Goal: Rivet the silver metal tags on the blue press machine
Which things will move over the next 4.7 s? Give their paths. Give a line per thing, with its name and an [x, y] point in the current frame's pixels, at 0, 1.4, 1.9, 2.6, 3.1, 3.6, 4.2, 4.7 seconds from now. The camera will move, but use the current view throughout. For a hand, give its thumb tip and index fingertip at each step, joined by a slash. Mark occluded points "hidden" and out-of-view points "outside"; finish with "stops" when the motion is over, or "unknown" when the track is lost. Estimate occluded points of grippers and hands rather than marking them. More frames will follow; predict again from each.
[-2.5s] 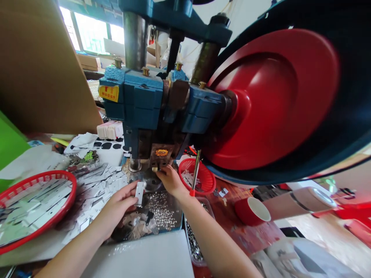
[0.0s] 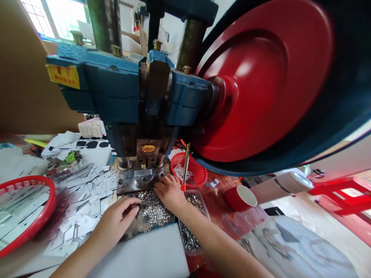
left hand: [137, 207]/[141, 203] [138, 169]/[138, 168] [138, 169]/[139, 167] [116, 188]/[118, 184] [108, 218]/[113, 201] [108, 193]/[109, 185] [93, 192]/[97, 185] [108, 190]/[112, 191]
right hand: [154, 186]/[153, 184] [150, 172]/[145, 169] [142, 179]/[142, 173] [187, 183]/[176, 181] [153, 171]/[153, 167] [178, 179]/[178, 172] [158, 192]/[154, 193] [156, 190]/[152, 193]

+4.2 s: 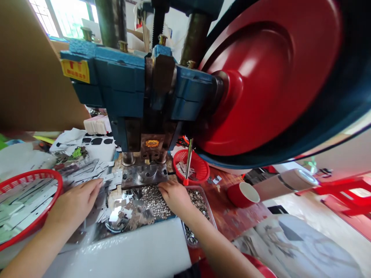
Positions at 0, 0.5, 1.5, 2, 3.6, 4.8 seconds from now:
small red plastic basket: [191, 168] [191, 168] [191, 168] [191, 168] hidden [74, 28]
silver metal tag: hidden [118, 189] [135, 188] [147, 169] stops
left hand: [100, 186]/[103, 180] [115, 184]/[117, 186] [131, 189]/[131, 179] [144, 169]/[144, 169] [160, 258]/[168, 216] [80, 39]/[72, 36]
right hand: [161, 187]/[158, 189] [159, 186]/[156, 189] [153, 167]/[149, 168] [153, 167]/[150, 167] unknown

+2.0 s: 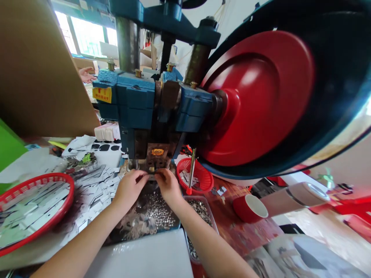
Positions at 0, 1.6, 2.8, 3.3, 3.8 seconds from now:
small red plastic basket: [195, 176] hidden [87, 44] [88, 57] [88, 79]
left hand: [148, 176]/[148, 177] [162, 269]/[171, 225] [99, 61]/[93, 59] unknown

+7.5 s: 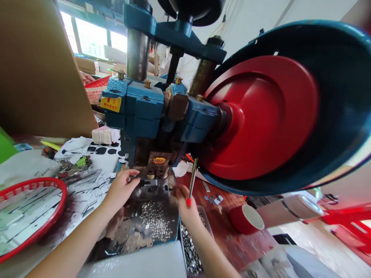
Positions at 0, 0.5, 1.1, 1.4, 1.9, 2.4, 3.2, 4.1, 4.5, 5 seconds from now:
silver metal tag: [172, 180] [174, 200] [160, 193] [147, 271] stops
silver metal tag: hidden hidden hidden hidden hidden [117, 191] [118, 189] [131, 213] [141, 203] [149, 181]
left hand: [138, 178]/[138, 174] [122, 183]/[123, 179] [113, 204]/[117, 203] [113, 214]/[112, 211] [115, 209]/[114, 210] [112, 195]/[113, 194] [115, 196]/[113, 185] [132, 213]/[134, 195] [134, 206]/[137, 202] [145, 181]/[145, 178]
right hand: [177, 188]/[171, 189] [186, 197]/[174, 194] [167, 196]/[166, 201] [161, 253]/[154, 259] [155, 207]/[156, 213] [153, 205]/[151, 209] [156, 182]/[153, 184] [141, 205]/[136, 196] [150, 197]/[143, 203] [155, 181]/[151, 179]

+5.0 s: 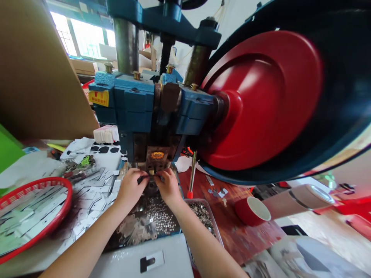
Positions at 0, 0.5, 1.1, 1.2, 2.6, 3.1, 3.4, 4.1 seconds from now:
silver metal tag: [151, 176] [151, 176] [150, 178] [150, 178] [150, 177] [150, 177] [174, 176] hidden
left hand: [147, 176]/[147, 173] [143, 176]/[145, 170] [128, 224]/[127, 222] [129, 223]/[127, 225] [148, 174]/[147, 174] [147, 175]/[148, 172] [139, 172]/[138, 168] [140, 191]/[143, 183]
right hand: [157, 176]/[153, 174] [159, 177]/[156, 173] [169, 194]/[164, 194] [170, 192]/[165, 190] [156, 183]/[152, 177] [152, 183]/[150, 179] [171, 183]/[166, 180] [197, 190]/[183, 186]

